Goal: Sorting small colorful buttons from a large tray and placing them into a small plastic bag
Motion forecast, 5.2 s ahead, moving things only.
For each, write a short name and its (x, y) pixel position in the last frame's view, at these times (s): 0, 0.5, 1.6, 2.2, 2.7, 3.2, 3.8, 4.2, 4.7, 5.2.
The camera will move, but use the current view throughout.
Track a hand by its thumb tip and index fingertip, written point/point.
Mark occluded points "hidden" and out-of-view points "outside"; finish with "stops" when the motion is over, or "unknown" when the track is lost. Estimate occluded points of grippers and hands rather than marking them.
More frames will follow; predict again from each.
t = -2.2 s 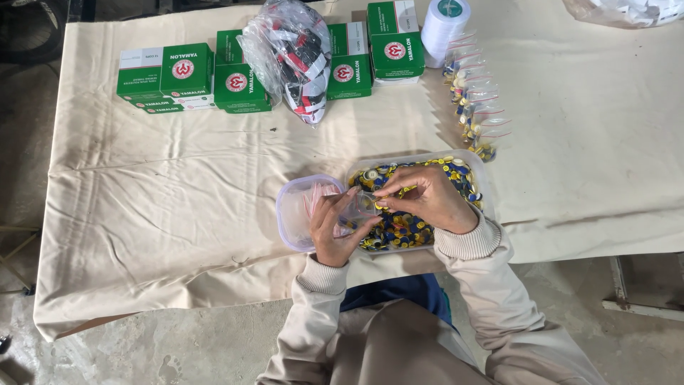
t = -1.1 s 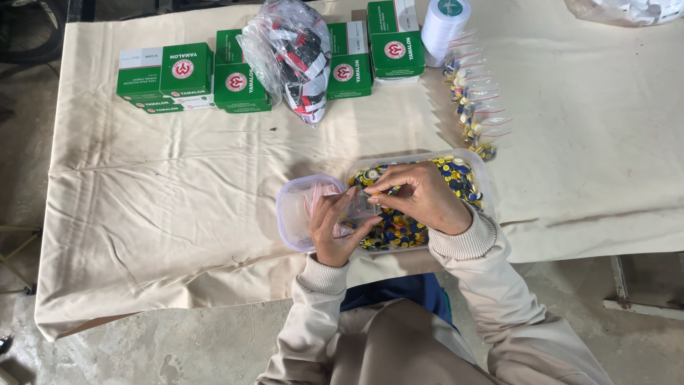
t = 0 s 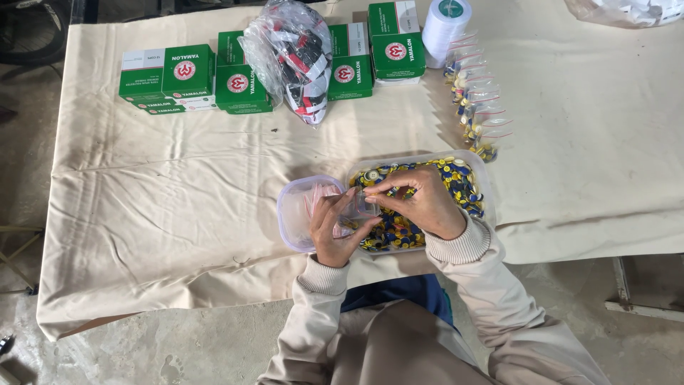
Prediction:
pinch of white and yellow buttons: hidden hidden hidden (393, 198) (376, 203) (374, 199) (371, 198) hidden hidden hidden
right hand: (370, 196)/(364, 191) (370, 203)/(363, 192) (386, 207)/(384, 206) (397, 195)/(393, 185) (377, 199)/(370, 193) (376, 198)/(369, 194) (372, 199)/(366, 193) (371, 200)/(365, 189) (380, 211)/(383, 210) (377, 206)/(378, 205)

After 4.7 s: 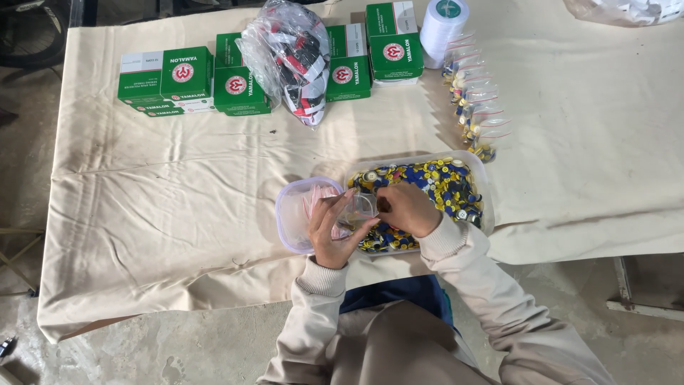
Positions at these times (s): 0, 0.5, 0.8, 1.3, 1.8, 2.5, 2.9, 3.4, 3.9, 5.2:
pinch of pale buttons: hidden hidden (395, 187) (377, 197) (375, 198) hidden hidden hidden hidden hidden
pinch of small buttons: hidden hidden hidden hidden hidden hidden hidden hidden (387, 195) (367, 199)
right hand: (378, 211)/(381, 210) (374, 206)/(375, 205) (393, 190)/(390, 180) (372, 201)/(369, 190) (371, 200)/(367, 195) (379, 187)/(375, 182) (373, 221)/(379, 214) (376, 219)/(377, 217) (390, 196)/(388, 188) (368, 199)/(365, 194)

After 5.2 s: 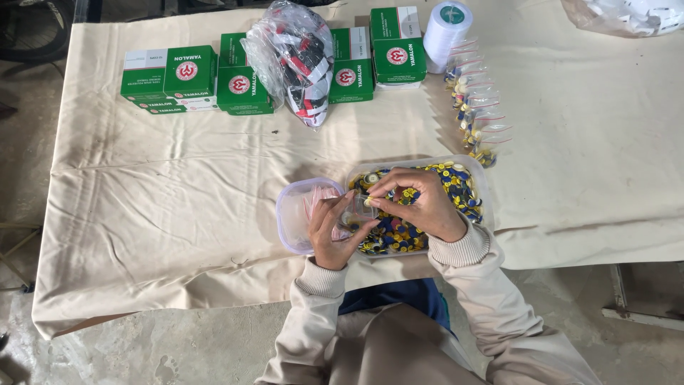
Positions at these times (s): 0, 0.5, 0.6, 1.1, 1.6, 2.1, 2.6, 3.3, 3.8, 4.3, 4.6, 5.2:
small clear zip bag: (358, 213) (357, 212) (356, 212) (358, 212) (358, 213) (358, 211) (358, 209) (379, 198) (364, 205) (349, 212) (358, 216) (359, 217)
left hand: (375, 218)/(353, 193) (375, 217)/(351, 192) (374, 217)/(350, 193) (375, 217)/(351, 192) (375, 217)/(351, 193) (375, 217)/(351, 193) (371, 213)/(351, 189) (399, 213)/(394, 199) (387, 202)/(364, 175) (373, 223)/(339, 195) (382, 223)/(350, 195) (382, 222)/(351, 190)
right hand: (372, 201)/(368, 196) (379, 190)/(377, 188) (379, 188)/(375, 188) (365, 219)/(372, 219) (384, 199)/(382, 195) (371, 202)/(370, 196) (364, 224)/(365, 205) (391, 188)/(388, 186) (374, 208)/(370, 206) (371, 222)/(375, 217) (369, 221)/(376, 221) (385, 205)/(382, 195)

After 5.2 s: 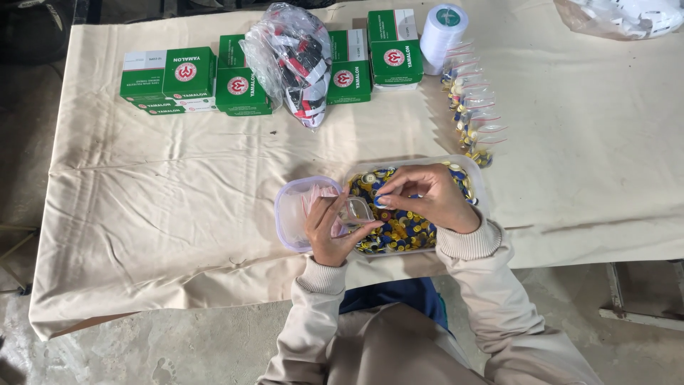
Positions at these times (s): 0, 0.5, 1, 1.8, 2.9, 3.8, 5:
small clear zip bag: (355, 214) (353, 211) (353, 212) (368, 207) (387, 198) (526, 165) (489, 161)
pinch of blue and white buttons: (381, 200) (363, 204) (356, 203) hidden hidden hidden hidden
left hand: (378, 219)/(348, 187) (375, 216)/(345, 186) (375, 215)/(345, 186) (380, 218)/(373, 202) (364, 196)/(382, 200) (357, 222)/(371, 200) (307, 222)/(309, 222)
right hand: (381, 202)/(378, 192) (366, 204)/(360, 196) (360, 205)/(353, 200) (381, 203)/(376, 202) (405, 193)/(405, 178) (537, 158)/(538, 155) (530, 154)/(532, 156)

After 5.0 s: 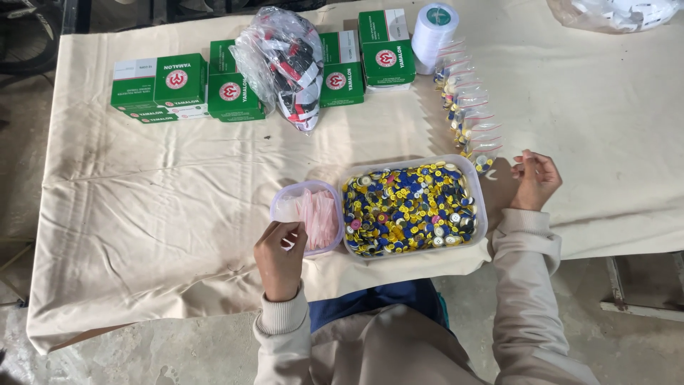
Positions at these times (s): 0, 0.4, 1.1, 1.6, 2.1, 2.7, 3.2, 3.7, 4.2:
small clear zip bag: (286, 212) (305, 241) (347, 232) (352, 235) (376, 236) (374, 215) (363, 208) (366, 211) (371, 215)
left hand: (302, 228)/(304, 228) (330, 238)/(323, 235) (366, 249)/(369, 250) (375, 249)/(373, 248) (341, 241)/(339, 234) (386, 227)/(374, 207) (375, 216)/(357, 198) (380, 221)/(358, 196) (385, 225)/(365, 201)
right hand: (524, 151)/(526, 154) (452, 214)/(444, 217) (377, 248)/(381, 229) (375, 238)/(376, 229) (392, 239)/(395, 225) (376, 221)/(380, 209) (395, 232)/(392, 228) (384, 239)/(383, 235) (397, 204)/(394, 194)

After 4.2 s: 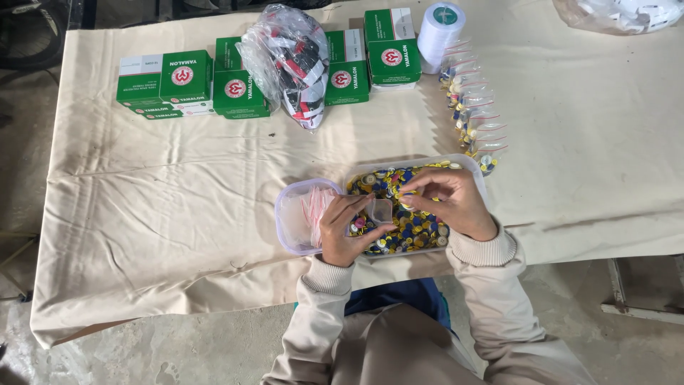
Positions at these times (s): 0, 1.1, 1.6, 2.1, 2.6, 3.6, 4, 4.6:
pinch of small buttons: (407, 198) (384, 199) (383, 202) (383, 203) hidden hidden hidden hidden
pinch of white and yellow buttons: hidden hidden hidden hidden hidden (384, 233) (407, 208) hidden
right hand: (404, 201)/(402, 191) (383, 203)/(376, 194) (384, 207)/(376, 201) (383, 209)/(373, 203) (381, 213)/(370, 211) (383, 243)/(376, 232) (406, 220)/(400, 197) (380, 212)/(372, 196)

